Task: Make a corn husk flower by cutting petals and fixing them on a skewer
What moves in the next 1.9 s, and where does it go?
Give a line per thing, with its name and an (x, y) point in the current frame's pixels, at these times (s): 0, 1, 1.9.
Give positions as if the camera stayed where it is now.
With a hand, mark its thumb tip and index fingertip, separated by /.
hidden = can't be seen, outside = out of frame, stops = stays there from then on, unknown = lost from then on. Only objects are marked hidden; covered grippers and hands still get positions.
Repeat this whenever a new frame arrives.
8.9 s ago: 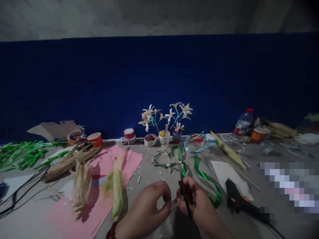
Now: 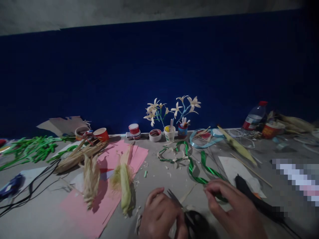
small pale corn husk petal: (173, 230) (171, 231) (186, 217)
left hand: (172, 214)/(180, 222) (172, 213)/(180, 222) (180, 215)/(178, 232)
right hand: (206, 197)/(203, 199) (206, 196)/(204, 201) (196, 221)/(192, 228)

